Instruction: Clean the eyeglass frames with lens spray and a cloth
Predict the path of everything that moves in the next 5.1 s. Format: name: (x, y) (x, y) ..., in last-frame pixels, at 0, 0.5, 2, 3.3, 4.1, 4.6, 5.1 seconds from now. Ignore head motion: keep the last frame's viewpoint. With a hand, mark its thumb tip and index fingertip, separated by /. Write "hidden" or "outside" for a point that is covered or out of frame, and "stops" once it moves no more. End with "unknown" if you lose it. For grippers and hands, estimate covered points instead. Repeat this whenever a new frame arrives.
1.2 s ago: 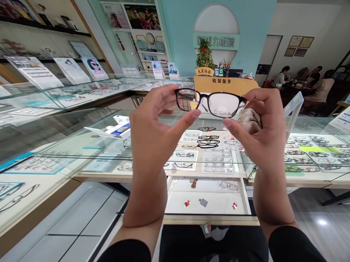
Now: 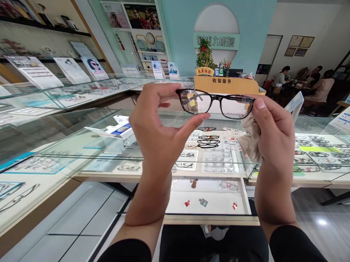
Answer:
black rectangular eyeglasses: (215, 103) (216, 104) (221, 105) (208, 132) stops
black rounded eyeglasses with red tag: (207, 129) (207, 129) hidden hidden (207, 112) (216, 132) (209, 142)
beige cleaning cloth: (250, 140) (251, 140) (233, 132) hidden hidden (227, 141) (221, 149)
left hand: (211, 116)/(183, 87) (213, 114)/(180, 90) (212, 102)/(220, 122) (190, 143)/(189, 145) (190, 144)/(191, 144) (200, 139)/(198, 141) (210, 142)/(203, 144)
right hand: (258, 97)/(233, 103) (251, 96)/(246, 108) (217, 114)/(218, 110) (210, 129)/(210, 127) (211, 113)/(211, 113) (219, 139)/(221, 139) (214, 145)/(213, 144)

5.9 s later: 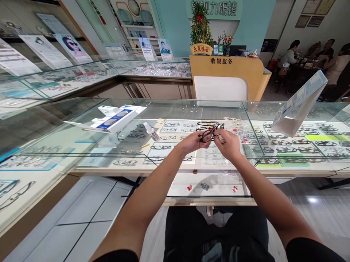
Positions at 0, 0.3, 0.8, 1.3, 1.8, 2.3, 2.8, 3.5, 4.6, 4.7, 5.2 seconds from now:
black rounded eyeglasses with red tag: (208, 135) (207, 137) (202, 137) (209, 138) (211, 138) (214, 135) (216, 134) (215, 134) (237, 121) (236, 121) (235, 123)
beige cleaning cloth: (221, 139) (220, 140) (223, 140) (225, 160) (223, 156) (225, 154) (225, 154) (224, 153) (233, 145) (233, 144) (227, 145)
left hand: (212, 133)/(202, 138) (211, 133)/(202, 140) (209, 134)/(203, 143) (214, 140)/(210, 140) (214, 139)/(208, 140) (208, 134)/(203, 137) (200, 124)/(196, 126) (213, 136)/(213, 138) (183, 122)/(172, 111) (170, 121)/(152, 110) (161, 128)/(146, 122)
right hand: (215, 135)/(211, 134) (215, 137)/(210, 136) (214, 136)/(215, 138) (208, 137)/(213, 142) (211, 137)/(214, 139) (216, 135)/(217, 138) (218, 135)/(218, 136) (216, 132)/(218, 134) (238, 116)/(237, 120) (238, 115)/(237, 121) (237, 119)/(235, 123)

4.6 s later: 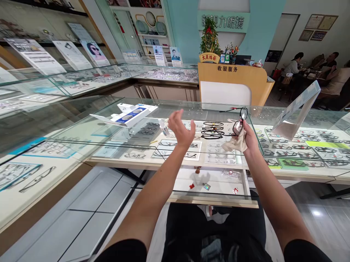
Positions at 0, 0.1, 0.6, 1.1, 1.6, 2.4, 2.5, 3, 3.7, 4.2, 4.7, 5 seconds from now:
black rounded eyeglasses with red tag: (240, 122) (239, 122) (237, 123) (237, 125) (226, 129) (217, 136) (217, 136) (223, 131) stops
beige cleaning cloth: (235, 143) (235, 142) (230, 142) (230, 136) (229, 143) (224, 142) (224, 142) (225, 140) (227, 143) (226, 142) (223, 139) (221, 141)
small white lens spray bottle: (165, 129) (164, 128) (163, 124) (167, 119) (198, 126) (207, 133) (206, 133) (213, 138) (174, 123) (173, 123) (176, 125) (176, 125)
left hand: (191, 121)/(182, 110) (179, 120)/(166, 108) (171, 126)/(157, 119) (172, 117)/(168, 116) (190, 111)/(200, 128) (214, 128)/(206, 136) (209, 125)/(206, 135) (220, 138)/(213, 140) (178, 125)/(176, 121) (180, 125)/(168, 118) (219, 132)/(220, 131) (218, 131)/(219, 133)
right hand: (240, 117)/(240, 121) (240, 116)/(240, 122) (240, 119)/(238, 123) (238, 120)/(238, 125) (225, 127)/(229, 133) (211, 136)/(218, 142) (212, 135)/(219, 141) (220, 128)/(225, 135) (226, 127)/(228, 134) stops

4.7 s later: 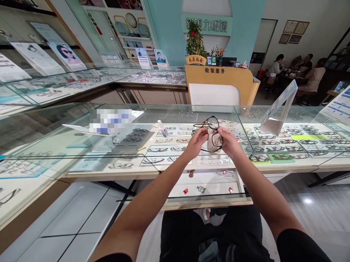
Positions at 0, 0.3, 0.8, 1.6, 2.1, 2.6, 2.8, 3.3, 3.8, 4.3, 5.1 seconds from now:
black rounded eyeglasses with red tag: (215, 132) (213, 133) (214, 133) (219, 129) (217, 131) (216, 132) (217, 132) (213, 133) (212, 132) (215, 130) (210, 137)
beige cleaning cloth: (213, 140) (212, 142) (202, 145) (207, 144) (205, 150) (205, 151) (206, 151) (208, 157) (205, 155) (209, 150) (200, 144)
left hand: (209, 133)/(210, 132) (208, 132)/(210, 134) (203, 134)/(203, 134) (206, 136)/(209, 132) (211, 138)/(208, 137) (216, 143)/(206, 139) (217, 143)/(207, 138) (217, 145)/(208, 145) (213, 135)/(208, 145) (206, 130)/(204, 141) (201, 129)/(201, 134)
right hand: (217, 128)/(217, 132) (215, 129)/(215, 134) (214, 130)/(217, 133) (216, 126)/(221, 132) (212, 129)/(218, 134) (210, 130)/(216, 136) (211, 130)/(217, 136) (209, 131)/(214, 137) (209, 132)/(213, 137) (214, 128)/(217, 132) (207, 136)/(211, 140)

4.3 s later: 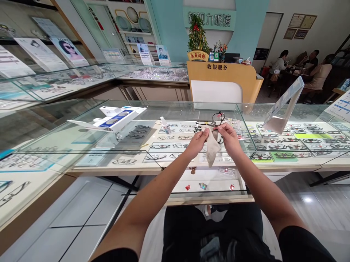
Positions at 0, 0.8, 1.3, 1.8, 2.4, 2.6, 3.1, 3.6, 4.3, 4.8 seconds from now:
black rounded eyeglasses with red tag: (218, 127) (212, 134) (213, 135) (211, 137) (211, 137) (211, 137) (214, 130) (215, 128) (215, 137) (212, 134)
beige cleaning cloth: (211, 147) (202, 141) (203, 139) (203, 141) (205, 145) (204, 147) (189, 135) (177, 125) hidden hidden
left hand: (209, 127)/(206, 139) (203, 126)/(203, 131) (212, 132)/(205, 131) (206, 125)/(203, 132) (212, 135)/(205, 129) (206, 126)/(202, 131) unknown
right hand: (217, 125)/(219, 130) (209, 133)/(213, 137) (209, 133)/(213, 137) (207, 134)/(211, 140) (207, 137)/(211, 140) (205, 138)/(210, 140) (215, 127)/(218, 131) (217, 126)/(219, 130) (217, 135)/(219, 137) (221, 133)/(224, 126)

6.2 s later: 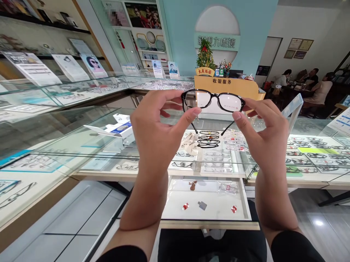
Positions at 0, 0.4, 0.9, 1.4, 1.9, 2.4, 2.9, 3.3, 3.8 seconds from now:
black rounded eyeglasses with red tag: (213, 100) (213, 102) (210, 101) (212, 97) (209, 98) (205, 96) (203, 93) (200, 93) (204, 93)
left hand: (200, 107)/(187, 94) (196, 111)/(186, 96) (200, 111)/(180, 95) (196, 112)/(181, 86) (198, 109)/(174, 85) (198, 109)/(164, 83) (194, 105)/(167, 86) (190, 102)/(170, 90) (199, 106)/(169, 79)
right hand: (233, 113)/(234, 100) (230, 113)/(234, 99) (233, 116)/(233, 95) (236, 114)/(242, 92) (236, 115)/(240, 89) (237, 114)/(237, 90) (235, 115)/(234, 93) (231, 116)/(227, 98) (239, 110)/(233, 95)

